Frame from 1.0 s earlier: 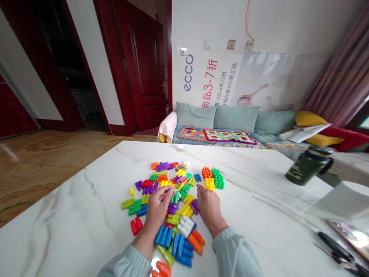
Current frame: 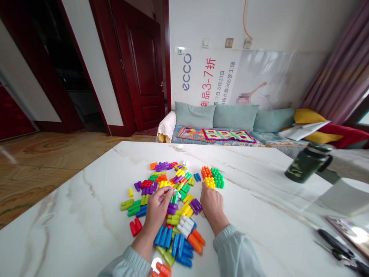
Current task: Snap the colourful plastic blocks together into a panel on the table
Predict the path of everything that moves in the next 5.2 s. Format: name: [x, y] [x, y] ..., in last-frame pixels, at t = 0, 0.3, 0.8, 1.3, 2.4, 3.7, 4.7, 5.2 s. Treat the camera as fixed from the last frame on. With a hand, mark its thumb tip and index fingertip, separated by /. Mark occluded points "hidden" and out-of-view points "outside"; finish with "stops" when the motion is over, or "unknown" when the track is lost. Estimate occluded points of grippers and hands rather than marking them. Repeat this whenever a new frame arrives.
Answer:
purple plastic block: [196, 206] [196, 206] [196, 206] [196, 206] hidden [192, 204] [184, 193] [179, 191]
left hand: [172, 191]/[173, 190] [172, 190]/[174, 190] [173, 191]/[174, 190] [173, 191]/[174, 190] [166, 189]/[168, 186] [168, 189]/[169, 187] [184, 204]/[182, 190] [179, 198]/[177, 194]
right hand: [205, 189]/[203, 185] [205, 189]/[203, 186] [201, 188]/[203, 178] [203, 189]/[204, 178] [197, 192]/[194, 186] [193, 204]/[189, 199] [184, 192]/[185, 195] [179, 202]/[181, 189]

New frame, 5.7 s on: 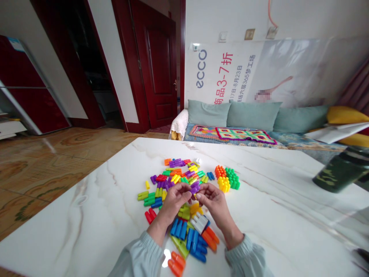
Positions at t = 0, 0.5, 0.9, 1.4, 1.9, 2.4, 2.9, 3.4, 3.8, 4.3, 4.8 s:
purple plastic block: [195, 187] [195, 188] [197, 189] [224, 195] stops
purple plastic block: [170, 186] [170, 186] [170, 186] [170, 186] [170, 186] [169, 186] [175, 185] [194, 191] [199, 196] [200, 197] [230, 197]
left hand: [193, 192]/[191, 190] [190, 189]/[191, 189] [194, 191]/[193, 190] [192, 189]/[195, 192] [187, 187]/[190, 189] [175, 189]/[171, 179] [179, 187]/[179, 180] [195, 193]/[196, 185] [196, 195]/[199, 194] [198, 197]/[200, 200] [198, 196]/[199, 200]
right hand: [195, 194]/[198, 191] [196, 191]/[198, 185] [199, 193]/[200, 187] [225, 195]/[227, 194] [225, 191]/[229, 190] [202, 196]/[202, 194] [199, 197]/[198, 197] [197, 200]/[199, 188] [197, 202]/[201, 189] [200, 204]/[200, 191] [226, 197]/[232, 195]

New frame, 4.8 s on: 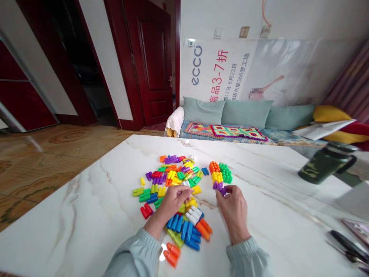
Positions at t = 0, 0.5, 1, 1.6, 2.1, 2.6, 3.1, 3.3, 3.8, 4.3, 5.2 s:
purple plastic block: [175, 192] [175, 192] [175, 192] [175, 192] [175, 192] [175, 192] [175, 192] [178, 188] [188, 195] [193, 193] [220, 193]
orange plastic block: [168, 182] [168, 182] [168, 182] [168, 182] [168, 183] [170, 184] [176, 194] [174, 191] hidden hidden hidden
left hand: [192, 190]/[194, 195] [192, 189]/[194, 195] [153, 173]/[151, 167] [164, 179]/[167, 174] [170, 185]/[172, 177] [171, 184]/[174, 180] [183, 195]/[183, 186] [179, 192]/[182, 184] [192, 200]/[193, 189] [190, 196]/[190, 187] [188, 189]/[189, 187]
right hand: [219, 191]/[225, 189] [216, 190]/[222, 189] [211, 192]/[211, 188] [200, 191]/[199, 194] [199, 192]/[197, 196] [197, 192]/[196, 197] [197, 192]/[195, 197] [197, 192]/[195, 196] [194, 195]/[193, 189] [194, 196]/[194, 189] [221, 196]/[225, 191]

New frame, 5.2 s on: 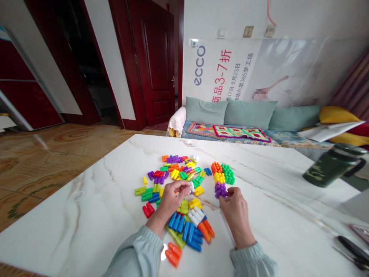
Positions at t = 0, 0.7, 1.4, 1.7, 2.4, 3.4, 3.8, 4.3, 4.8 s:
purple plastic block: [159, 180] [159, 180] [167, 179] [169, 177] [174, 181] [193, 187] [198, 192] [234, 185] [225, 195]
left hand: [190, 188]/[191, 187] [181, 181]/[184, 182] [168, 182]/[167, 173] [171, 181]/[171, 171] [175, 187]/[176, 174] [186, 185]/[190, 182] [191, 187]/[191, 190] [183, 181]/[175, 189] [184, 180]/[176, 185]
right hand: [224, 197]/[227, 192] [199, 198]/[199, 200] [190, 200]/[191, 204] [190, 199]/[191, 204] [190, 199]/[191, 204] [195, 194]/[197, 186] [196, 195]/[199, 190] [232, 188]/[234, 183] [232, 193]/[231, 193]

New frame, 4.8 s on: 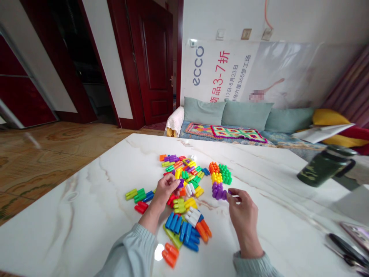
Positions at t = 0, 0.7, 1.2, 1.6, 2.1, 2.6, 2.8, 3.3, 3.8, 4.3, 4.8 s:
purple plastic block: [181, 183] [182, 184] [188, 189] [191, 192] [194, 196] [196, 196] [197, 196] [194, 194] [183, 184] stops
left hand: [182, 180]/[173, 184] [183, 181]/[174, 185] [191, 193]/[189, 187] [192, 193]/[193, 191] [194, 196]/[196, 191] [195, 197]/[193, 193] [195, 197]/[193, 193] [191, 190]/[190, 190] [170, 175]/[171, 178] [179, 164]/[180, 160] [182, 166]/[184, 162]
right hand: [229, 192]/[228, 192] [226, 197]/[224, 194] [199, 200]/[202, 186] [197, 200]/[193, 197] [195, 201]/[193, 196] [196, 199]/[194, 193] [197, 200]/[195, 193] [197, 196]/[196, 194] [190, 185]/[190, 184] [190, 187]/[188, 186] [190, 187]/[188, 187]

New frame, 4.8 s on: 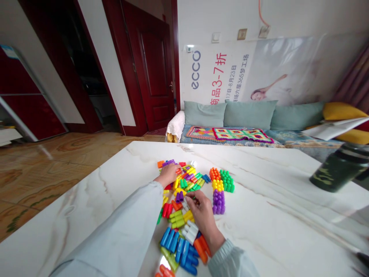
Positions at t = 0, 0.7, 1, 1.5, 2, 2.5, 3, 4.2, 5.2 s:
orange plastic block: [179, 171] [179, 174] [188, 192] [188, 193] [188, 193] [188, 190] hidden hidden hidden
orange plastic block: hidden hidden hidden [180, 185] [167, 171] [172, 180] [178, 188] [168, 182] [176, 195]
left hand: [181, 174]/[183, 170] [181, 174]/[182, 173] [188, 196]/[187, 189] [182, 189]/[182, 188] [174, 175]/[174, 176] [172, 208]/[178, 199] [172, 194]/[175, 189] [167, 177]/[171, 185] [168, 179]/[175, 185]
right hand: [188, 198]/[186, 198] [189, 194]/[191, 186] [188, 195]/[190, 191] [186, 196]/[189, 197] [187, 198]/[188, 198] [187, 195]/[189, 186] [189, 194]/[188, 191] [189, 194]/[187, 194] [188, 195]/[186, 198]

